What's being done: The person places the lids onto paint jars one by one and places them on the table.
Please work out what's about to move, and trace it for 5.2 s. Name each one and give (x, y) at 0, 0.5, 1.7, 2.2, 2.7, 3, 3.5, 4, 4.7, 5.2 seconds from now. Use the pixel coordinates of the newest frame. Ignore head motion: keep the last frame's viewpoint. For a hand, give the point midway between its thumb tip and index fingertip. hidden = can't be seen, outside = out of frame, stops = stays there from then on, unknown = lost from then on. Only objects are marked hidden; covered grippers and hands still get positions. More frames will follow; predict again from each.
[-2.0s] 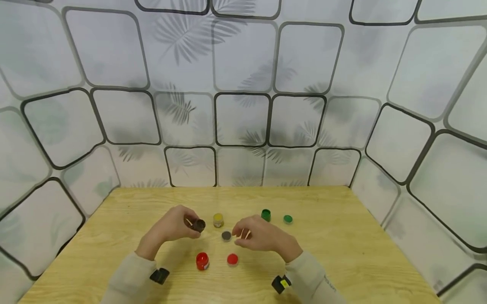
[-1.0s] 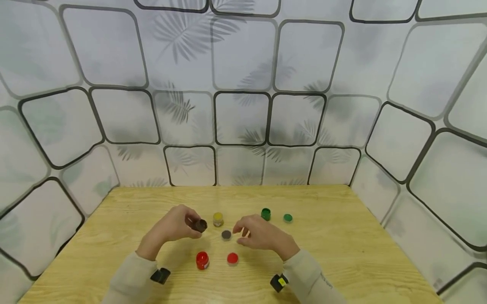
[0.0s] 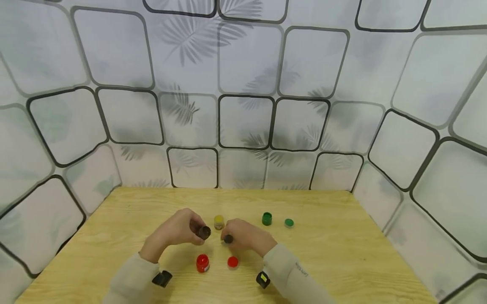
dark brown paint jar: (203, 232) (207, 234) (217, 241) (219, 243) (219, 245) (218, 246) (218, 246) (219, 245) stops
left hand: (205, 238) (209, 239) (221, 249) (224, 251) (224, 253) (223, 255) (225, 254) (223, 252) stops

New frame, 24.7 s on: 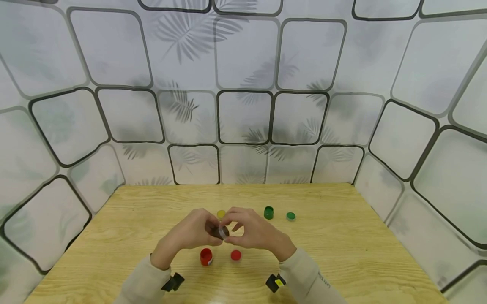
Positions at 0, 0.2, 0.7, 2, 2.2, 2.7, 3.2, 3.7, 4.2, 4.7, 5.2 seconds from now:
dark brown paint jar: (216, 231) (216, 232) (216, 232) (217, 232) (217, 232) (217, 232) (217, 232) (217, 232) (218, 232) (211, 227) (200, 225)
dark brown jar lid: (224, 231) (224, 232) (224, 232) (224, 232) (224, 233) (223, 232) (223, 232) (224, 232) (224, 230) (215, 226) (202, 224)
left hand: (223, 239) (224, 239) (224, 239) (223, 240) (223, 240) (224, 239) (224, 239) (225, 240) (227, 238) (217, 231) (205, 231)

